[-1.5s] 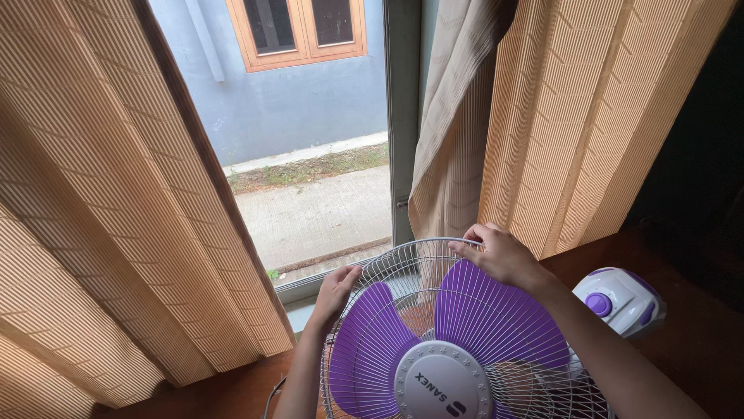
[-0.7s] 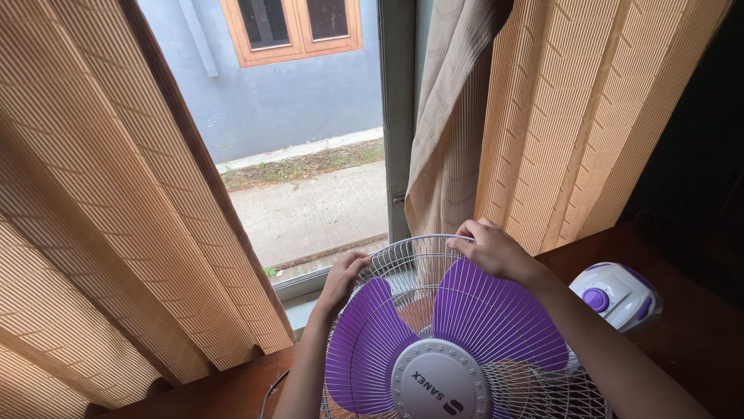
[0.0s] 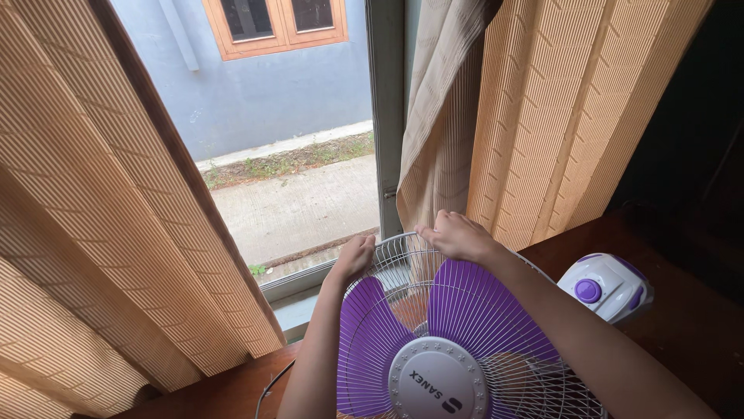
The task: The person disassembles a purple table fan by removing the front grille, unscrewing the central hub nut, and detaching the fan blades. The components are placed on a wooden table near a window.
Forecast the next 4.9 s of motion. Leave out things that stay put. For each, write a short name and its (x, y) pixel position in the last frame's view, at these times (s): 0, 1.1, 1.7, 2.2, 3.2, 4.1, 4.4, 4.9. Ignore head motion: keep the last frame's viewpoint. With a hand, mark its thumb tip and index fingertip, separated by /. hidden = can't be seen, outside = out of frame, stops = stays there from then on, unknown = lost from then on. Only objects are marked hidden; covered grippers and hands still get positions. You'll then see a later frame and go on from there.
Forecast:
left hand: (371, 235)/(370, 256) (392, 225)/(390, 240) (461, 225)/(452, 236) (498, 230)/(489, 242) (584, 311)/(573, 303) (585, 308)/(580, 314) (591, 305)/(584, 312) (554, 397)/(535, 369)
right hand: (416, 226)/(442, 238) (398, 234)/(430, 238) (495, 235)/(508, 254) (509, 256)/(532, 272) (598, 350)/(587, 361) (598, 359)/(595, 373) (601, 360)/(599, 375) outside

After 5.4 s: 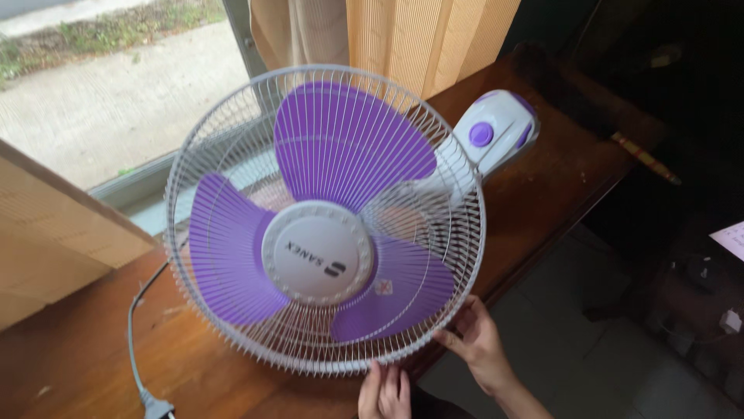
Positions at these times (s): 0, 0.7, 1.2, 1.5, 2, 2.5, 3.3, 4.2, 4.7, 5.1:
white plastic rim ring: (325, 221) (329, 227) (328, 227) (327, 228) (323, 244) (332, 236) (337, 240) (339, 241) stops
left hand: (368, 364)/(379, 351) (361, 372)/(356, 363) (357, 368)/(360, 366) (355, 368)/(364, 369) (318, 350)/(292, 331) (271, 66)/(270, 70) (279, 73)/(274, 102) (288, 71)/(283, 97) (275, 63)/(269, 98) (218, 146)/(205, 134)
right hand: (435, 334)/(447, 303) (430, 339)/(435, 308) (427, 337)/(437, 320) (427, 339)/(436, 321) (477, 270)/(478, 255) (401, 99)/(417, 108) (303, 73)/(341, 106) (304, 79)/(336, 89) (283, 85)/(327, 94) (296, 82)/(316, 88)

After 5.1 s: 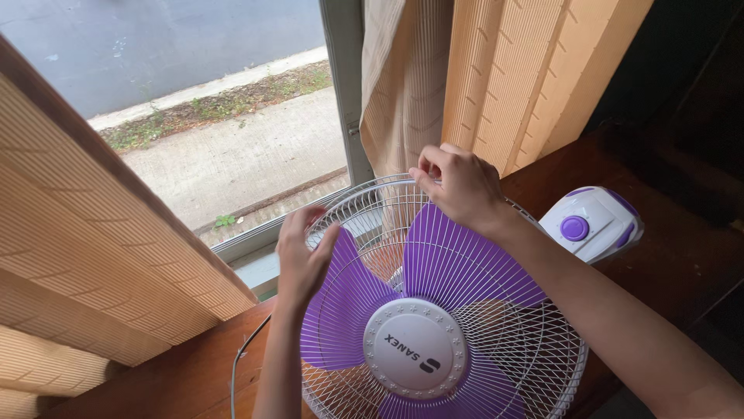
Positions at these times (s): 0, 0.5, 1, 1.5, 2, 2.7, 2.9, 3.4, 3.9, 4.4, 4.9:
white plastic rim ring: (432, 327) (431, 326) (432, 337) (439, 340) (449, 345) (339, 391) outside outside outside outside outside
left hand: (337, 225)/(325, 211) (304, 258)/(296, 250) (283, 270)/(284, 273) (290, 375)/(285, 364) (285, 384)/(290, 378) outside outside outside outside outside outside
right hand: (412, 173)/(427, 177) (409, 189)/(417, 185) (479, 203)/(477, 191) (556, 252)/(552, 232) (524, 233)/(510, 212) (414, 248)/(410, 232) (359, 275)/(354, 262) (228, 332)/(229, 322) (185, 377)/(174, 363) (168, 384)/(156, 373) (179, 396)/(164, 368)

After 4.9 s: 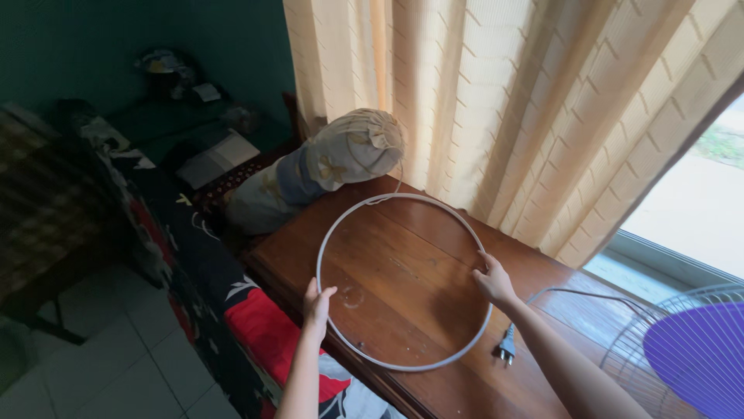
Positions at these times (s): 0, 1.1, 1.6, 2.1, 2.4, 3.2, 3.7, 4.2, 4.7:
front wire grille with SANEX badge: (688, 361) (688, 361) outside outside outside (703, 402) (637, 294) (504, 285) (432, 277)
left hand: (338, 280)/(331, 271) (597, 343)/(591, 321) (607, 363)/(569, 340) (577, 367)/(559, 356) (576, 367)/(561, 361) (546, 348)/(541, 343) (464, 235)/(471, 231) (355, 216)/(388, 211) (322, 246)/(329, 230)
right hand: (474, 272)/(480, 251) (692, 360)/(717, 337) outside outside outside outside outside (681, 331)/(728, 289) (574, 270)/(555, 257)

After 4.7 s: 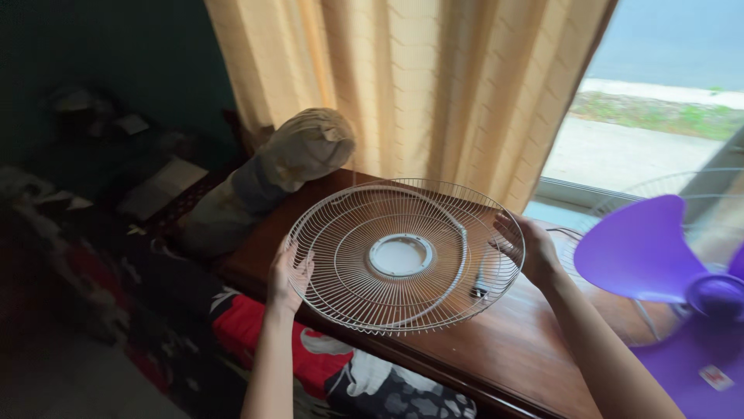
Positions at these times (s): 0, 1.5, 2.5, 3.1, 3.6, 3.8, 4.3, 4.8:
front wire grille with SANEX badge: (401, 255) (380, 249) (379, 234) stops
purple three-blade fan propeller: (709, 298) (709, 298) (709, 298) (731, 314) (722, 311) (717, 308) (730, 313) (714, 313)
purple hub nut: (717, 296) (717, 296) (717, 296) (717, 296) (717, 296) (717, 296) (715, 314) (709, 313)
left hand: (291, 248)/(295, 232) (296, 279)/(284, 274) (552, 312)/(556, 296) (673, 330)/(681, 290) (695, 340)/(646, 271) (702, 339)/(652, 301) (665, 307)/(678, 319) (658, 319)/(660, 325)
right hand: (519, 220)/(503, 213) (461, 213)/(461, 204) (567, 301)/(574, 281) (676, 368)/(687, 352) (732, 366)/(739, 352) (741, 358)/outside (709, 341)/outside (709, 338)/(734, 298)

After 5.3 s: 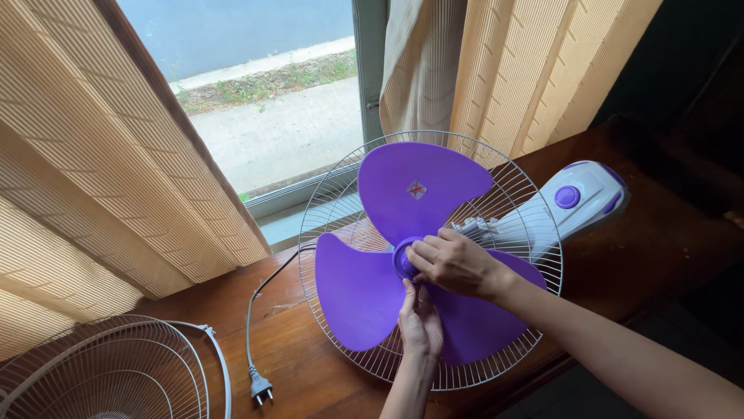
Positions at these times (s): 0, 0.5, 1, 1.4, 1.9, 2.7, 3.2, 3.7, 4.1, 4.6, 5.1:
left hand: (404, 283)/(418, 272) (403, 287)/(417, 270) (416, 336)/(407, 323) (392, 260)/(389, 259) (393, 263)/(395, 260) (393, 270)/(398, 270) (392, 270)/(399, 275) stops
right hand: (418, 272)/(413, 248) (407, 276)/(424, 261) (423, 284)/(436, 253) (421, 284)/(416, 248) (418, 280)/(416, 253) (409, 282)/(409, 252) (413, 287)/(417, 244) (411, 278)/(420, 252) (421, 275)/(407, 251) (416, 282)/(430, 261) (422, 278)/(417, 251)

